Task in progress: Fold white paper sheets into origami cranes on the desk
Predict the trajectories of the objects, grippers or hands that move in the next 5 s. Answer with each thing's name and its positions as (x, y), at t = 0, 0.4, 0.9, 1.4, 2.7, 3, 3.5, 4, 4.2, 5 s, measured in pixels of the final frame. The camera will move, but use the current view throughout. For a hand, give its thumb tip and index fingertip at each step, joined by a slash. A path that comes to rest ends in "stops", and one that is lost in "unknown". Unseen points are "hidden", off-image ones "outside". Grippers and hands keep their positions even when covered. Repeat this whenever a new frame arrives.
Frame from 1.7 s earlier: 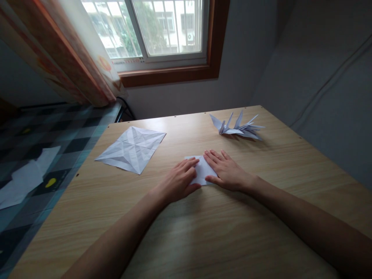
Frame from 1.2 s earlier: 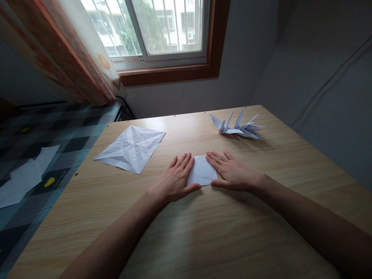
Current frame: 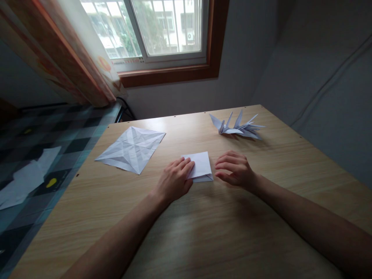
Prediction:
partly folded white origami paper: (199, 167) (197, 161) (195, 159) (198, 161) (197, 161) (197, 161) (196, 164) (195, 162) (196, 163) (207, 156)
left hand: (188, 178)/(195, 165) (198, 175)/(199, 169) (197, 180)/(209, 176) (184, 180)/(192, 170) (189, 164)/(185, 146) (192, 169)/(188, 152) (188, 165)/(186, 151) (186, 158)/(186, 160) (185, 156)/(184, 164) (199, 177)/(203, 172)
right hand: (214, 176)/(216, 174) (197, 192)/(194, 178) (195, 189)/(189, 175) (204, 178)/(204, 174) (203, 184)/(202, 188) (203, 185)/(201, 190) (205, 187)/(204, 191) (203, 190)/(205, 192) (203, 192)/(204, 193) (210, 175)/(200, 170)

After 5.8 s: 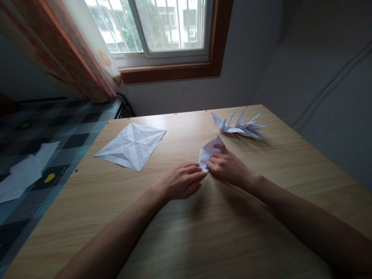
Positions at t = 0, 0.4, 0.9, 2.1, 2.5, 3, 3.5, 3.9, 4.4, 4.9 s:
partly folded white origami paper: (209, 153) (208, 153) (207, 159) (205, 178) (205, 179) (204, 177) (205, 177) (206, 180) (205, 179) (204, 174)
left hand: (200, 185)/(207, 178) (200, 184)/(205, 180) (201, 187)/(205, 181) (190, 173)/(199, 175) (196, 176)/(198, 176) (194, 174)/(197, 171) (194, 175)/(197, 171) (190, 177)/(200, 170) (195, 177)/(196, 175) (195, 171)/(198, 166)
right hand: (210, 165)/(210, 170) (212, 162)/(217, 135) (213, 154)/(212, 154) (215, 170)/(207, 173) (205, 182)/(202, 166) (208, 200)/(201, 177) (222, 241)/(203, 210) (225, 189)/(212, 176) (215, 174)/(210, 175) (209, 167)/(210, 162)

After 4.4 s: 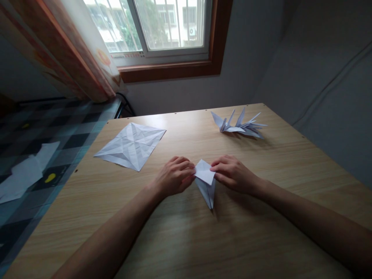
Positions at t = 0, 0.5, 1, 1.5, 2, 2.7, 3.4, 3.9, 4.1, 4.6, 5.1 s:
partly folded white origami paper: (205, 179) (204, 174) (204, 172) (203, 165) (205, 168) stops
left hand: (194, 177)/(196, 175) (195, 170)/(198, 166) (197, 174)/(195, 162) (192, 162)/(194, 164) (191, 160)/(195, 160) (197, 172)/(196, 172) (191, 165)/(192, 169) (200, 178)/(194, 173) (199, 179)/(199, 172) (201, 187)/(200, 175) (207, 196)/(208, 182)
right hand: (215, 174)/(210, 174) (209, 167)/(210, 161) (211, 169)/(214, 169) (208, 160)/(214, 160) (214, 154)/(212, 154) (211, 161)/(209, 159) (212, 163)/(209, 166) (212, 169)/(208, 171) (204, 182)/(208, 172) (213, 172)/(209, 168) (204, 179)/(198, 162)

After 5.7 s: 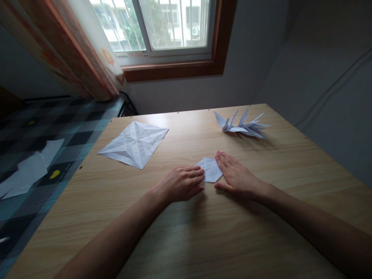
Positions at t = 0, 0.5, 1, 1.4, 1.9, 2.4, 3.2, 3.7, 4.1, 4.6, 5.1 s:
left hand: (203, 189)/(206, 181) (205, 185)/(197, 181) (204, 179)/(198, 180) (202, 173)/(201, 172) (202, 177)/(204, 176) (201, 178)/(205, 174) (200, 180)/(209, 175) stops
right hand: (213, 185)/(214, 158) (213, 180)/(211, 175) (214, 176)/(215, 179) (212, 171)/(213, 174) (214, 179)/(214, 181) (217, 173)/(218, 179) (212, 163)/(207, 160) (214, 165)/(208, 167) (214, 163)/(211, 162) (214, 163)/(212, 158) (215, 163)/(211, 162)

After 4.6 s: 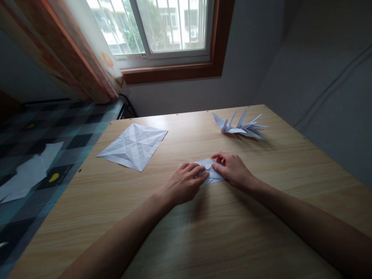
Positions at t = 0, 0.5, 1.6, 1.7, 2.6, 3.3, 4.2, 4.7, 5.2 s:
left hand: (199, 183)/(209, 176) (200, 182)/(208, 174) (202, 178)/(203, 177) (202, 177)/(202, 178) (198, 171)/(198, 172) (200, 180)/(206, 173) (199, 177)/(207, 171) stops
right hand: (213, 165)/(211, 160) (215, 165)/(210, 164) (213, 176)/(211, 179) (213, 176)/(213, 179) (211, 167)/(213, 169) (219, 174)/(217, 176) (213, 162)/(208, 161) (213, 166)/(208, 168) (214, 170)/(209, 171)

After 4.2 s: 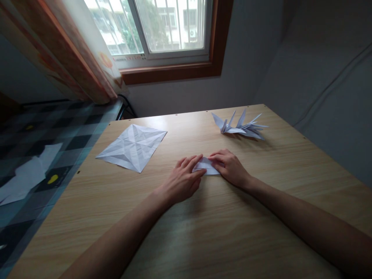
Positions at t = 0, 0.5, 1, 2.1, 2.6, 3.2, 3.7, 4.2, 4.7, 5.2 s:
partly folded white origami paper: (206, 166) (208, 169) (207, 168) (199, 160) (194, 162) (196, 161) (195, 160) (194, 159) (190, 157) (188, 156)
left hand: (199, 178)/(206, 172) (201, 179)/(207, 173) (201, 178)/(206, 173) (195, 161)/(185, 153) (195, 162)/(189, 160) (195, 162)/(186, 158) (195, 163)/(190, 164) (194, 164)/(193, 170) (191, 161)/(194, 167) (193, 164)/(194, 167)
right hand: (212, 163)/(207, 161) (212, 166)/(208, 169) (213, 171)/(208, 171) (201, 162)/(204, 162) (196, 161)/(198, 161) (197, 162)/(205, 157) (196, 164)/(200, 162) (201, 165)/(203, 167) (199, 169)/(193, 166) (199, 168)/(196, 156)

